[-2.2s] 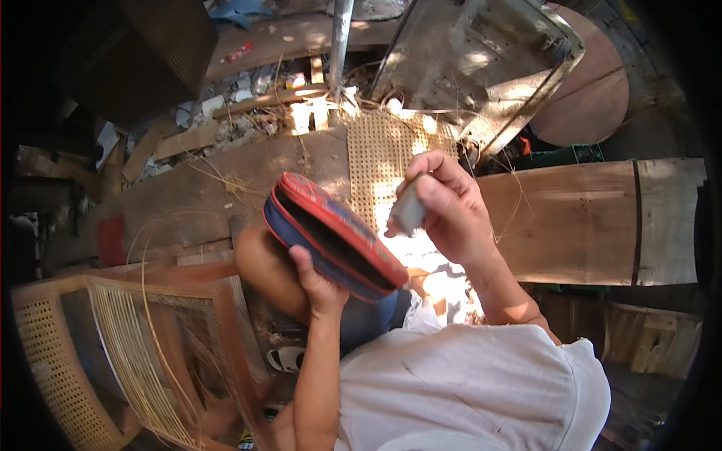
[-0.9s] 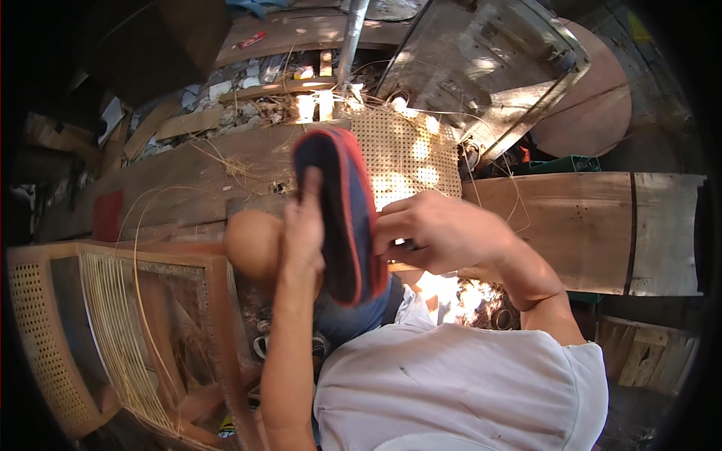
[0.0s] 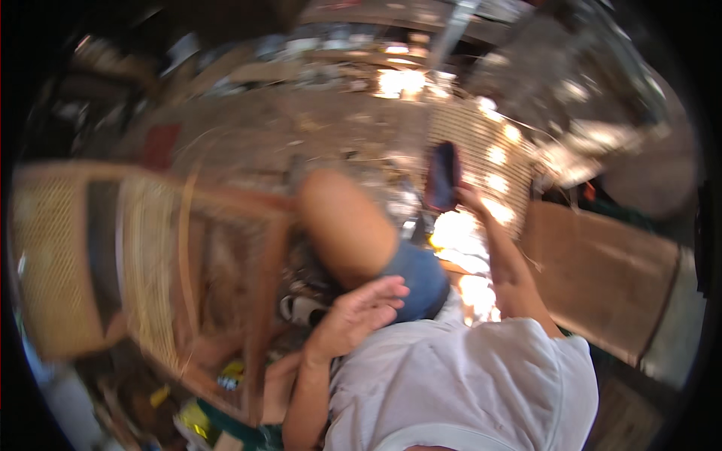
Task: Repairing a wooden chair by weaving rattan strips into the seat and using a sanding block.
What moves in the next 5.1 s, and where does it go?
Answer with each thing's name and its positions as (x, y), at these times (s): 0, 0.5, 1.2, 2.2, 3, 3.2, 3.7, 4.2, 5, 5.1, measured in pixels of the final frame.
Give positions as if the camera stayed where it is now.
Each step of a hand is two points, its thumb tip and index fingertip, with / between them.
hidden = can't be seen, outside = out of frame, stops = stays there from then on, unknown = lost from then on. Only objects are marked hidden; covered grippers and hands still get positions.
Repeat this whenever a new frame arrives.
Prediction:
blue zip pouch with red trim: (442, 176) (430, 189) (430, 189) hidden hidden hidden hidden hidden hidden hidden
small grey sharpening block: hidden (428, 227) (279, 269) (261, 332) hidden hidden hidden (201, 417) (273, 212) (275, 213)
yellow-handled shears: hidden hidden hidden hidden (484, 81) (467, 120) (475, 119) (427, 107) (305, 202) (309, 207)
left hand: (390, 316)/(397, 280) (403, 275)/(393, 241) (264, 277)/(267, 255) (269, 353)/(244, 305) (250, 389)/(247, 388) (254, 383)/(253, 382) (241, 392)/(241, 388) (208, 425)/(197, 420) (281, 233)/(261, 206) (283, 233)/(261, 208)
right hand: (451, 186)/(449, 188) (429, 210)/(420, 211) (434, 243)/(443, 240) (484, 174)/(480, 177) (481, 46)/(466, 54) (475, 76)/(464, 93) (499, 92)/(479, 106) (410, 112)/(409, 87) (304, 224)/(323, 214) (308, 230)/(328, 219)

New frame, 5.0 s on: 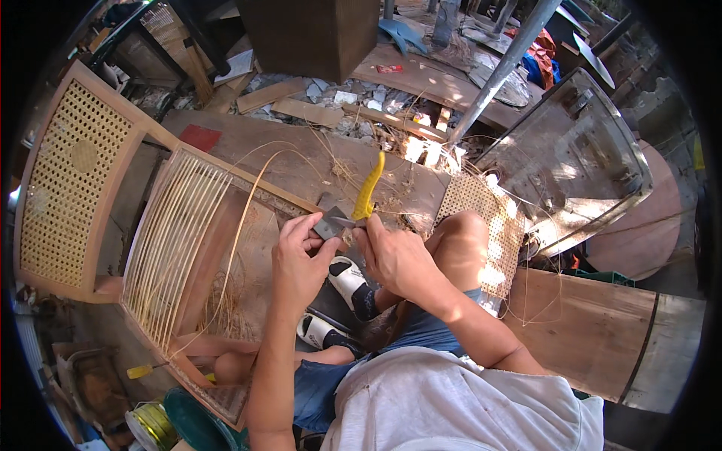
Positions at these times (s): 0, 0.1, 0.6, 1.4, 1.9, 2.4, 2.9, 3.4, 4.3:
yellow-handled shears: (363, 220) (365, 225) (368, 227) (354, 211) (351, 209) (365, 224) (358, 218) (349, 207) (349, 207)

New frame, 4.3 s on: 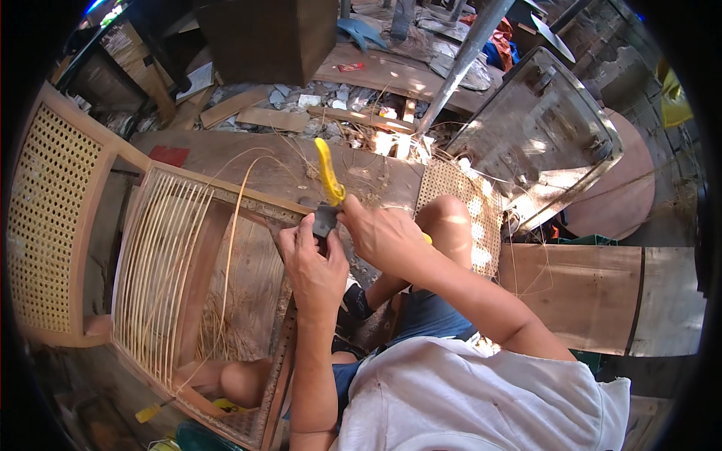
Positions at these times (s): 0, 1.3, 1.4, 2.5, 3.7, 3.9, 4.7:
yellow-handled shears: (340, 205) (340, 204) (357, 218) (350, 214) (338, 195) (371, 213) (398, 287)
left hand: (330, 233)/(312, 213) (331, 236)/(312, 216) (331, 237)/(313, 216) (332, 235)/(313, 215) (330, 234)/(310, 214) (327, 242)/(306, 223) (339, 287)/(337, 252)
right hand: (350, 231)/(366, 221) (348, 230)/(366, 218) (356, 234)/(374, 225) (348, 228)/(362, 221) (343, 212)/(356, 202) (367, 238)/(354, 228) (402, 290)/(399, 332)

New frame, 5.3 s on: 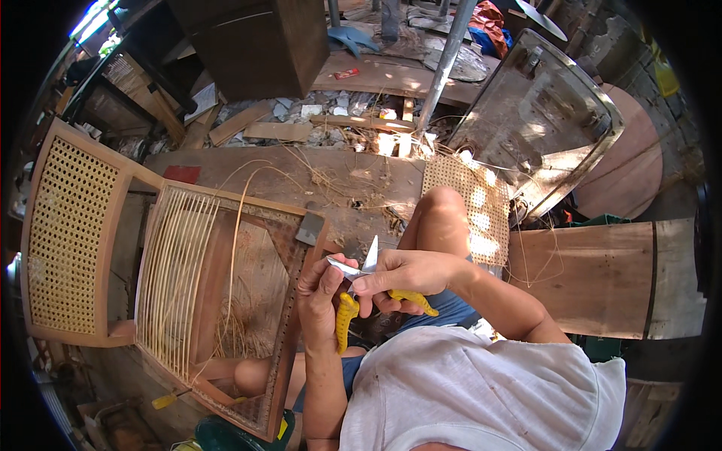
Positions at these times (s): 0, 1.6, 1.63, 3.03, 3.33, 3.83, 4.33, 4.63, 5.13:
yellow-handled shears: (361, 282) (366, 286) (365, 281) (342, 224) (338, 224) (345, 226) (330, 214) (332, 213) (339, 222)
left hand: (331, 269)/(336, 257) (327, 265)/(340, 252) (331, 267)/(347, 254) (321, 243)/(302, 227) stops
right hand: (354, 285)/(368, 318) (363, 270)/(354, 284) (364, 267)/(356, 280) (355, 243)/(370, 237) (350, 243)/(365, 236) (351, 241)/(363, 232) (343, 237)/(356, 226) (347, 238)/(360, 229) (349, 242)/(363, 233)

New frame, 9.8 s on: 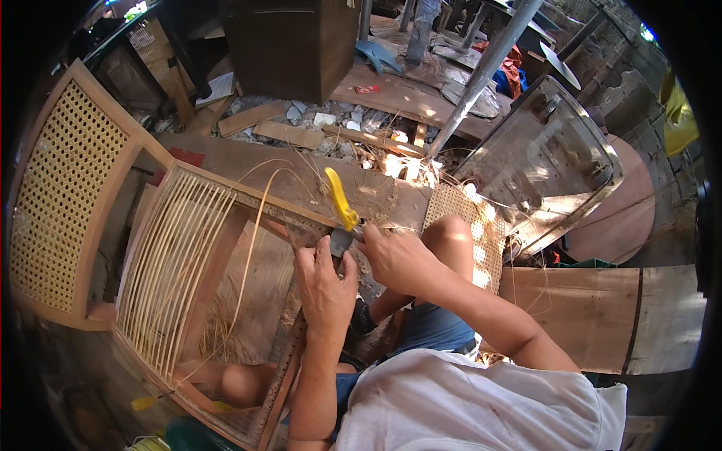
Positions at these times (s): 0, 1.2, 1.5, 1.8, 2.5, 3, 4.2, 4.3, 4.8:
yellow-handled shears: (354, 229) (351, 228) (350, 227) (347, 223) (430, 311) (396, 329) stops
left hand: (346, 257)/(327, 238) (344, 256)/(326, 238) (344, 256)/(325, 238) (343, 255)/(325, 238) (376, 297)/(379, 264) (364, 318)/(371, 302) (378, 305)/(376, 292) (379, 307)/(377, 294) (369, 305)/(371, 291)
right hand: (365, 254)/(380, 245) (363, 254)/(380, 247) (360, 258)/(379, 246) (361, 252)/(377, 245) (455, 313)/(443, 348) (408, 328)/(412, 369) (403, 316)/(401, 352) stops

